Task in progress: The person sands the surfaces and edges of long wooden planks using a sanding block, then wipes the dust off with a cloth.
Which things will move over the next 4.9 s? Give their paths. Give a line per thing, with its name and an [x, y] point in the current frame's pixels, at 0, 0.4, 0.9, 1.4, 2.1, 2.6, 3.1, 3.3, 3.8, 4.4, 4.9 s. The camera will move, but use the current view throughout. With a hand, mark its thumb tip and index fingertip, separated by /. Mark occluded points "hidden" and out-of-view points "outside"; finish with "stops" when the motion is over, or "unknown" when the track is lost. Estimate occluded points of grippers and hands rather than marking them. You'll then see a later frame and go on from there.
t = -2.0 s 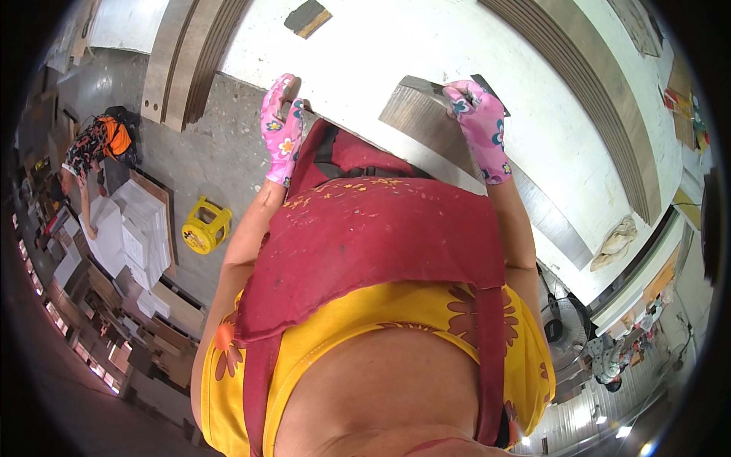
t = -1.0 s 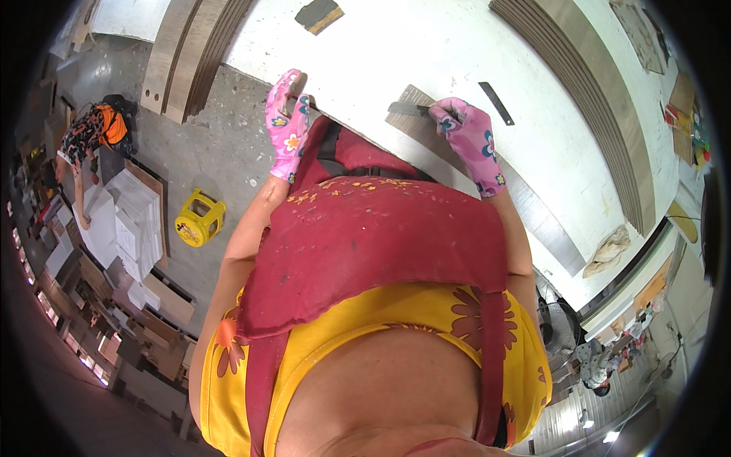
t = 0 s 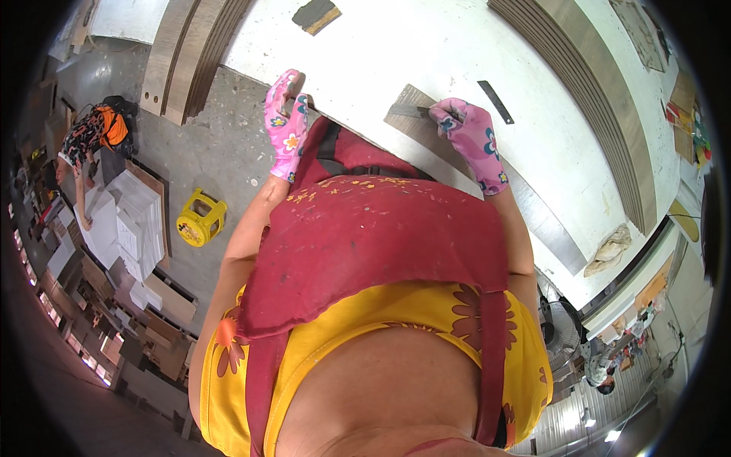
grey metal putty knife: [415, 111] [413, 112] [412, 123] [408, 123] [408, 126] [402, 132] [408, 116] [425, 99] [429, 93] [433, 91] outside
right hand: [434, 112]/[431, 114] [434, 111]/[431, 114] [434, 134]/[425, 123] [431, 134]/[421, 127] [429, 138]/[421, 130] [427, 143]/[413, 135] [440, 125]/[423, 113] [451, 115]/[437, 102] [453, 111]/[440, 95] [460, 102]/[446, 89] [383, 0]/outside

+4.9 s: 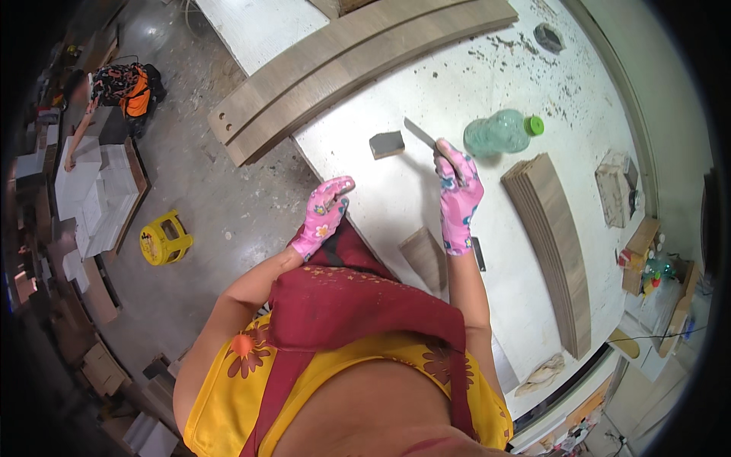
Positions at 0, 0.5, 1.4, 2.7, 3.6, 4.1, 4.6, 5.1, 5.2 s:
grey metal putty knife: [425, 137] outside hidden hidden hidden hidden hidden hidden hidden
beige cloth rag: [541, 374] [541, 374] [541, 374] [552, 358] [535, 325] [410, 246] [420, 218] [402, 238] [403, 228]
left hand: [346, 200]/[349, 183] [376, 175]/[359, 127] [363, 162]/[358, 128] [409, 281]/[430, 263] [446, 309]/[475, 301] [458, 310]/[476, 301] [460, 303]/[479, 296] [451, 306]/[467, 300] [455, 307]/[471, 301]
right hand: [439, 159]/[441, 143] outside [415, 127]/[418, 102] [540, 357]/[545, 365] [550, 359]/[551, 357] [394, 242]/[414, 220] [436, 185]/[456, 171] [390, 232]/[398, 219] [398, 218]/[404, 205]

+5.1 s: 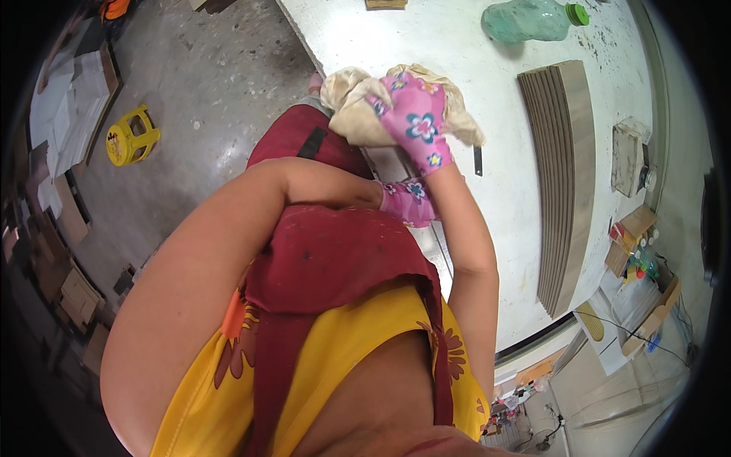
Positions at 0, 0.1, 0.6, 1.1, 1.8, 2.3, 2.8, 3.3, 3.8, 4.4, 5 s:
flat black scraper blade: [479, 160] [479, 160] [479, 160] [479, 160] [479, 160] [479, 160] [490, 161] [501, 163] [480, 264] [461, 321] [457, 327]
beige cloth rag: [388, 107] [391, 97] [418, 82] [458, 68] [524, 205] [522, 295] [518, 285] stops
long wooden plank: [439, 233] [439, 233] [439, 233] [439, 233] [439, 233] [439, 233] [439, 233] [439, 233] [457, 234] [460, 249] [457, 265]
left hand: [434, 210]/[453, 207] [439, 212]/[459, 209] [434, 215]/[459, 209] [438, 213]/[465, 210] [426, 213]/[464, 213] [426, 212]/[465, 211] [423, 207]/[452, 204] [421, 208]/[442, 200] [418, 197]/[470, 191] [417, 193]/[464, 196] [444, 220]/[446, 201]
right hand: [374, 97]/[387, 85] [386, 83]/[396, 72] [381, 108]/[388, 82] [433, 59]/[443, 44] [524, 213]/[542, 207] [533, 297]/[543, 302] [479, 153]/[483, 147] [485, 168]/[492, 161] [464, 260]/[463, 258] [454, 317]/[456, 316] [446, 318]/[449, 318]

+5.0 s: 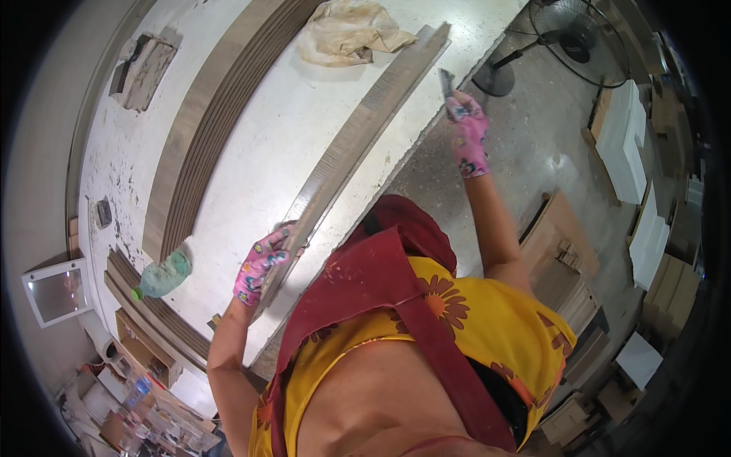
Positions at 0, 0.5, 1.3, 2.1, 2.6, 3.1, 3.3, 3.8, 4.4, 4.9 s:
flat black scraper blade: [447, 85] [327, 154] [423, 31] [384, 68] hidden hidden hidden hidden hidden [273, 281]
long wooden plank: [346, 171] [336, 150] [339, 155] [342, 147] [330, 168] [291, 223] stops
left hand: [293, 254]/[296, 228] [291, 241]/[276, 218] [296, 240]/[280, 221] [294, 240]/[279, 220] [291, 236]/[276, 217] [201, 318]/[189, 307] [215, 336]/[204, 326] [220, 360]/[217, 335] [216, 340]/[213, 318] [202, 337]/[195, 314]
right hand: [448, 100]/[449, 92] [346, 155]/[342, 147] [431, 40]/[430, 39] [408, 67]/[409, 68] [409, 66]/[413, 68] [362, 146]/[360, 140] [316, 212]/[313, 208] [297, 233]/[295, 230] [318, 209]/[316, 206] [294, 273]/[291, 271]

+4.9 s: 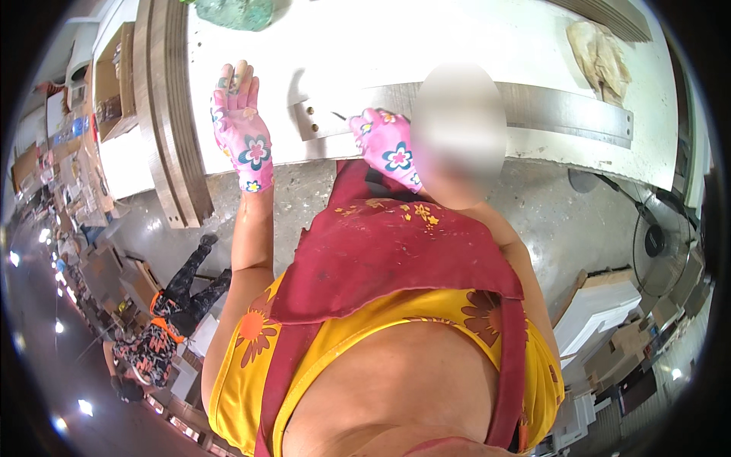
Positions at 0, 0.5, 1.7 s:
flat black scraper blade: [342, 117] [352, 140] [567, 143]
left hand: [213, 101]/[226, 70] [207, 146]/[210, 121] [459, 122]/[491, 83]
right hand: [373, 131]/[370, 126] [374, 142]/[370, 139] [559, 152]/[565, 150]

